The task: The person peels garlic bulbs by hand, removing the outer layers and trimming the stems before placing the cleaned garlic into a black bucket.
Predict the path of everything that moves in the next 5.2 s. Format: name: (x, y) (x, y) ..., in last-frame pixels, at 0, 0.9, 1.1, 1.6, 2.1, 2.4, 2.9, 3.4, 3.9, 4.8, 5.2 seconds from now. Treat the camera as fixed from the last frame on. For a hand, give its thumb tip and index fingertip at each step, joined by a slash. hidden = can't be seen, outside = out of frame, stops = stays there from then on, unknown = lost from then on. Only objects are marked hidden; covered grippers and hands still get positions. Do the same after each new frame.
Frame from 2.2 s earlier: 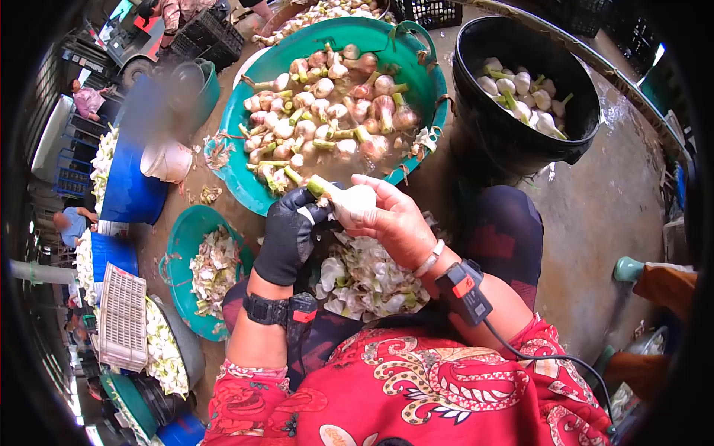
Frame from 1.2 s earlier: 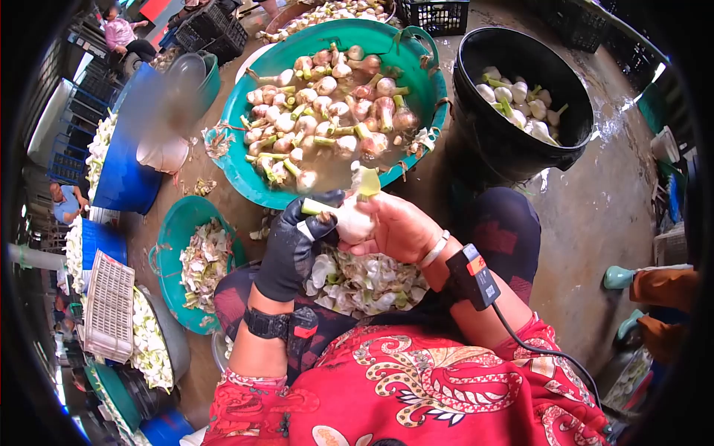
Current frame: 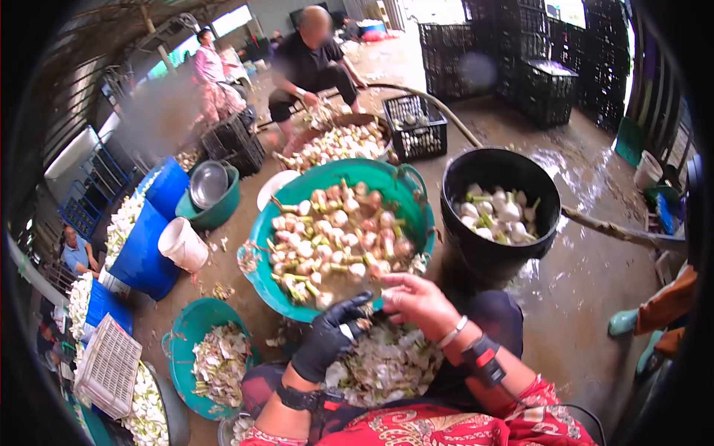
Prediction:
garlic bulb with green stem: (379, 269) (379, 269) (379, 269) (379, 269) (379, 269) (380, 269) (376, 266) (370, 295) (372, 308) (378, 316) (378, 309)
left hand: (364, 328)/(362, 294) (383, 360)/(370, 303) (387, 356)/(384, 319) (385, 339)/(380, 306) (353, 284)/(359, 266) (366, 277)/(378, 258) (362, 273)/(361, 264) (347, 295)/(354, 293) (352, 304)/(358, 296) (350, 313)/(353, 305) (352, 309)/(354, 290)
right hand: (391, 290)/(385, 276) (369, 303)/(360, 309) (362, 304)/(363, 314) (353, 322)/(350, 323) (387, 294)/(384, 298) (384, 300)/(376, 297) (392, 288)/(396, 253) (369, 306)/(372, 274) (385, 286)/(367, 298) (395, 307)/(365, 314) (370, 329)/(379, 285)

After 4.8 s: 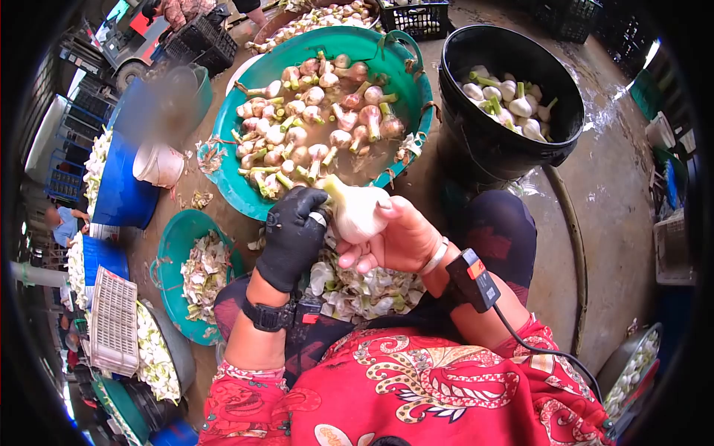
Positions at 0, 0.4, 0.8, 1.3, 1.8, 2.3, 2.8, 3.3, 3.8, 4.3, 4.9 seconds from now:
garlic bulb with green stem: (359, 213) (359, 204) (361, 231) (281, 190) (339, 206) (316, 196) (531, 89) stops
garlic bulb with green stem: hidden hidden hidden hidden hidden hidden hidden (327, 141) (345, 192) (354, 198) (355, 230)
left hand: (320, 212)/(325, 200) (319, 208)/(322, 179) (330, 225)/(335, 208) (248, 200)/(255, 189) (322, 210)/(320, 192) (276, 201)/(293, 186) (321, 178)/(329, 163) (308, 156)/(317, 153) (308, 193)/(316, 177) (326, 203)/(333, 187) (327, 208)/(336, 192)
right hand: (381, 205)/(339, 213) (346, 235)/(359, 172) (356, 194)/(348, 190) (370, 235)/(354, 211) (354, 221)/(355, 212) (366, 240)/(360, 219) (439, 137)/(419, 137) (401, 147)/(394, 142) (340, 219)/(342, 173) (355, 207)/(354, 185) (363, 205)/(340, 230)

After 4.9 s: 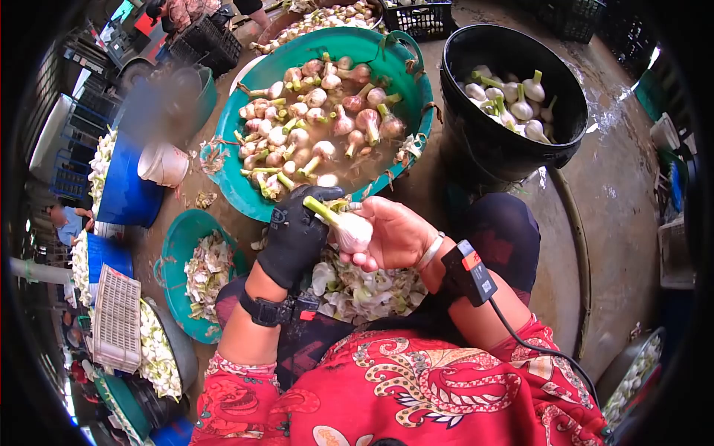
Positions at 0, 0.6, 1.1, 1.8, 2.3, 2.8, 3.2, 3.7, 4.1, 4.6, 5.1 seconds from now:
garlic bulb with green stem: (351, 232) (346, 225) (279, 183) (338, 206) (308, 194) (392, 166) hidden hidden hidden hidden hidden
garlic bulb with green stem: (324, 151) (324, 151) (324, 151) (324, 151) (324, 151) (324, 151) (324, 151) (325, 129) (356, 182) (350, 197) (349, 226)
left hand: (324, 210)/(333, 193) (328, 220)/(328, 204) (246, 192)/(261, 180) (321, 200)/(321, 189) (278, 191)/(287, 181) (264, 206)/(271, 190) (284, 177)/(289, 160) (305, 149)/(310, 136) (314, 214)/(318, 195) (324, 194)/(329, 179) (318, 210)/(325, 195)
right hand: (359, 207)/(336, 231) (354, 207)/(340, 207) (348, 229)/(348, 220) (350, 210)/(351, 194) (365, 246)/(367, 239) (414, 162)/(390, 149) (417, 144)/(407, 144) (373, 166)/(376, 143) (355, 203)/(355, 163) (350, 217)/(355, 182) (364, 191)/(335, 220)

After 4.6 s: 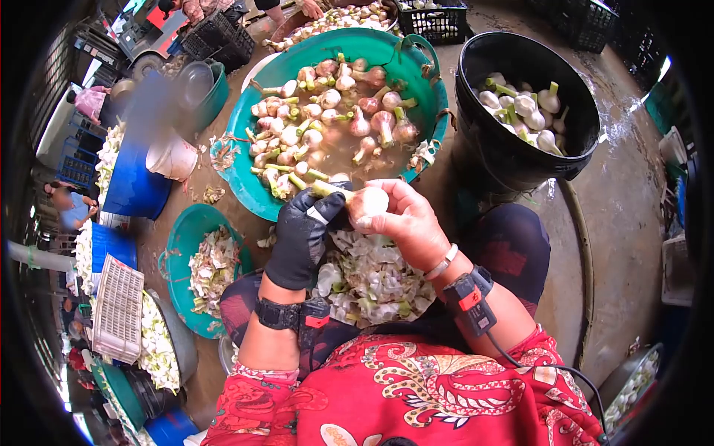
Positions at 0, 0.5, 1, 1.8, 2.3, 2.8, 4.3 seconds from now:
garlic bulb with green stem: (366, 205) (363, 231) (359, 228) (352, 235) (323, 214) (354, 242) (333, 219)
left hand: (337, 198)/(343, 183) (330, 214)/(338, 199) (327, 225)/(330, 197) (323, 215)/(329, 204) (284, 205)/(294, 192) (330, 218)/(338, 212) (291, 205)/(311, 199)
right hand: (362, 223)/(369, 188) (377, 197)/(347, 225) (371, 214)/(355, 219) (363, 211)/(360, 210) (365, 239)/(350, 203) (360, 219)/(363, 219) (362, 245)/(352, 210)

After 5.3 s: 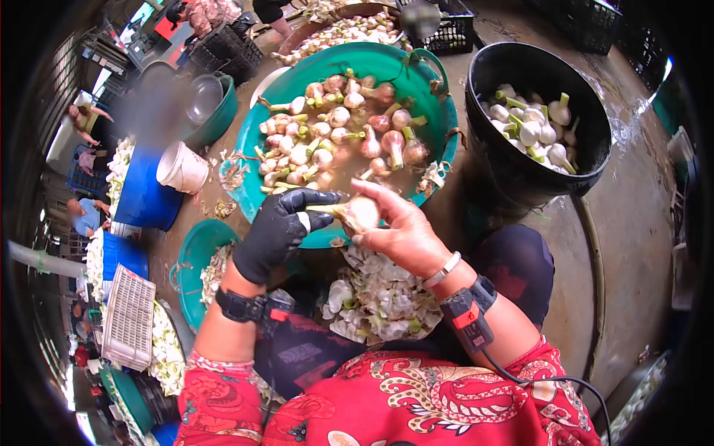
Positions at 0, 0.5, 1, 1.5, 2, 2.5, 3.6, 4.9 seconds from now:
garlic bulb with green stem: (359, 214) (359, 231) (364, 234) (376, 243) (371, 230) (373, 250) (373, 269) (328, 210)
left hand: (322, 217)/(331, 198) (334, 229)/(340, 217) (332, 229)/(341, 216) (346, 247)/(346, 227) (344, 238)/(349, 224) (344, 240)/(352, 234) (324, 242)/(334, 233) (291, 220)/(299, 201)
right hand: (362, 237)/(357, 185) (355, 262)/(357, 203) (370, 241)/(363, 197) (390, 218)/(364, 233) (379, 227)/(366, 211) (399, 227)/(361, 237) (408, 255)/(357, 247) (370, 251)/(368, 240)

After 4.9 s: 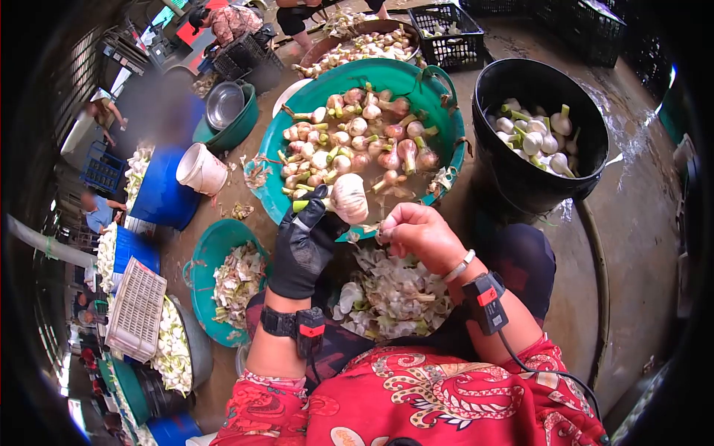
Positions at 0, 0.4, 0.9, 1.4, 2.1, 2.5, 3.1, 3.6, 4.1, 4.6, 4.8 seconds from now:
garlic bulb with green stem: (348, 198) (363, 216) (353, 216) (379, 212) (362, 243) (372, 229) (340, 222) (367, 226) (398, 232) (548, 137) (548, 137)
left hand: (316, 205)/(323, 190) (343, 224)/(343, 205) (340, 217)/(339, 203) (348, 213)/(352, 195) (339, 228)/(341, 218) (342, 236)/(347, 211) (318, 215)/(327, 205) (335, 215)/(343, 207) (348, 216)/(363, 208) (384, 188)/(377, 169) (381, 179)/(380, 176)
right hand: (383, 237)/(382, 227) (378, 223)/(376, 216) (384, 238)/(386, 233) (371, 238)/(376, 186) (382, 215)/(358, 226) (394, 210)/(367, 211) (407, 193)/(393, 186) (394, 212)/(392, 201) (404, 238)/(394, 200) (454, 175)/(446, 170) (445, 172)/(442, 163)

